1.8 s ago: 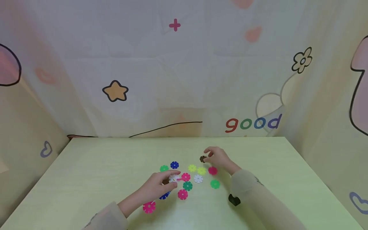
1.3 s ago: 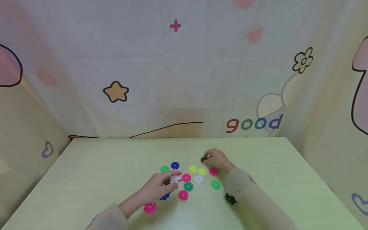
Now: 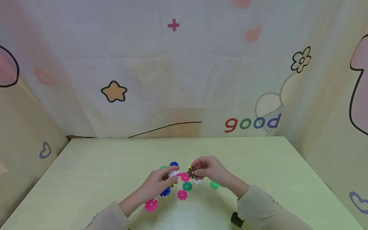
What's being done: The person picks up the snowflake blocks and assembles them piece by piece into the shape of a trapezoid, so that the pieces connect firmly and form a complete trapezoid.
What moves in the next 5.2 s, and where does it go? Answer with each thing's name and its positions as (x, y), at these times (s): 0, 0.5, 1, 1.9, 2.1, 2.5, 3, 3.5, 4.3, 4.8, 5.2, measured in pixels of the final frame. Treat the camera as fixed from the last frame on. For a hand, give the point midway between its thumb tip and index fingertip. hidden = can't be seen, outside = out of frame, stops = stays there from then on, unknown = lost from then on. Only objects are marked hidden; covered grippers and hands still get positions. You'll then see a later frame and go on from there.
chain of linked snowflake blocks: (164, 192) (166, 193) (162, 202) (163, 206) (163, 206) (158, 199) (157, 198) (157, 199) (156, 199) (158, 200) (158, 202)
brown snowflake block: (192, 172) (190, 173) (188, 180) (189, 183) (190, 181) (180, 174) (179, 174) (179, 175) (178, 174) (182, 176) (183, 178)
yellow snowflake block: (200, 172) (200, 172) (200, 172) (200, 172) (200, 172) (200, 172) (200, 172) (199, 173) (196, 168) (193, 173) (192, 175)
left hand: (183, 169) (184, 169) (187, 176) (190, 179) (191, 177) (183, 169) (182, 169) (182, 169) (181, 169) (184, 170) (186, 171)
right hand: (194, 166) (193, 167) (191, 174) (192, 178) (190, 174) (196, 163) (202, 167) (201, 169) (200, 163) (196, 169) (194, 172)

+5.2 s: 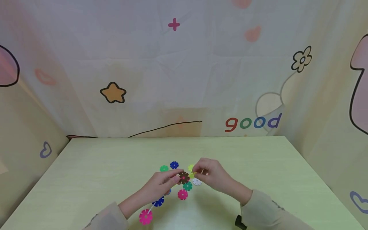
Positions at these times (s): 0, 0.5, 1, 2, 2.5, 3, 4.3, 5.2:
chain of linked snowflake blocks: (158, 201) (157, 204) (158, 206) (149, 203) stops
brown snowflake block: (183, 178) (182, 180) (183, 182) (174, 180) stops
yellow snowflake block: (192, 175) (190, 177) (187, 177) (180, 175) (181, 176) (181, 176) (183, 177) (184, 180)
pink snowflake block: (212, 175) (212, 175) (212, 175) (212, 175) (211, 174) (212, 172) (194, 174) (192, 179)
left hand: (186, 171) (186, 172) (189, 173) (179, 170) (180, 171) (180, 171) (182, 172) (186, 177)
right hand: (195, 171) (194, 175) (191, 174) (211, 164) (212, 169) (213, 168) (195, 168) (193, 173)

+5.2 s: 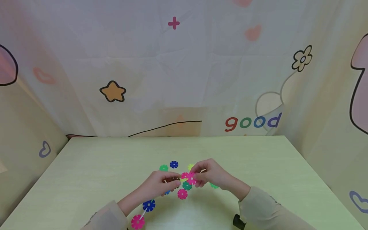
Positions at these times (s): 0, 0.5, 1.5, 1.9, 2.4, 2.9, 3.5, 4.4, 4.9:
chain of linked snowflake blocks: (149, 204) (149, 206) (159, 204) (162, 204) (167, 203) (163, 202) (158, 199) (156, 198) (155, 199)
brown snowflake block: (175, 180) (176, 182) (178, 188) (179, 190) (180, 192) (174, 188) (167, 185) (165, 184) (164, 185)
pink snowflake block: (192, 178) (192, 183) (193, 182) (193, 181) (192, 180) (184, 175) (175, 170) stops
left hand: (186, 177) (185, 182) (186, 179) (189, 180) (191, 182) (184, 178) (177, 172) (175, 162) (176, 163)
right hand: (193, 172) (192, 176) (193, 173) (193, 172) (191, 170) (197, 167) (209, 175) (215, 181) (215, 181)

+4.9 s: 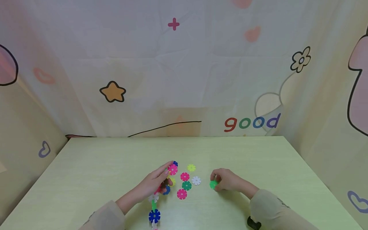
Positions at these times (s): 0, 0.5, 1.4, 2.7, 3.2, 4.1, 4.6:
chain of linked snowflake blocks: (155, 199) (160, 201) (161, 205) (165, 201) stops
brown snowflake block: (164, 185) (171, 188) (174, 192) (175, 188) stops
yellow snowflake block: hidden hidden (181, 184) (182, 178) stops
pink snowflake block: (173, 169) (179, 174) (196, 163) (186, 172) stops
left hand: (176, 163) (181, 167) (187, 170) (186, 165) (186, 166) (188, 166) (189, 167)
right hand: (214, 181) (195, 168) (197, 160) (189, 166) stops

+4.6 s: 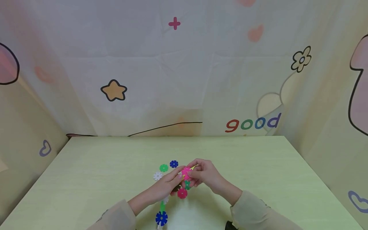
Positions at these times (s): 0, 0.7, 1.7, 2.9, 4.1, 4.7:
chain of linked snowflake blocks: (165, 201) (165, 201) (163, 200) (169, 200) (174, 198) (176, 198)
brown snowflake block: (177, 187) (177, 188) (170, 183) (172, 183) (176, 181) (176, 180)
pink snowflake block: (187, 173) (187, 174) (175, 168) (175, 166) (178, 165) (177, 163)
light green snowflake block: hidden hidden (214, 184) (201, 174) (185, 171) (182, 169)
left hand: (189, 167) (189, 167) (179, 162) (180, 162) (183, 160) (181, 159)
right hand: (189, 167) (189, 169) (214, 176) (204, 170) (189, 169) (186, 167)

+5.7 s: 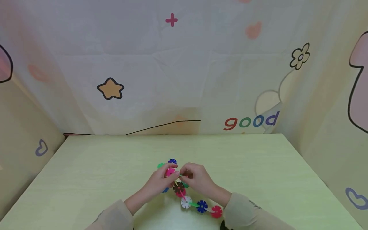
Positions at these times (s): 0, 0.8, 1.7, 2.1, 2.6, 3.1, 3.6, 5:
chain of linked snowflake blocks: (186, 201) (179, 201) (179, 200) (181, 196) (182, 194) (182, 194) (182, 193) (160, 193)
brown snowflake block: (179, 187) (170, 188) (171, 187) (173, 184) (175, 184) (176, 185) (177, 184) (151, 185)
pink snowflake block: (170, 172) (162, 174) (163, 173) (166, 172) (168, 172) (169, 173) (169, 173) (142, 174)
light green snowflake block: (180, 175) hidden (172, 176) (174, 173) (176, 175) (178, 175) (177, 176) (151, 173)
white snowflake block: (195, 178) (195, 178) (197, 178) (193, 172) (187, 176) (187, 177) (186, 177) (161, 174)
left hand: (182, 165) (175, 167) (175, 167) (178, 166) (181, 166) (183, 167) (183, 169) (162, 168)
right hand: (183, 172) (197, 172) (198, 173) (194, 167) (189, 171) (188, 172) (186, 172) (190, 176)

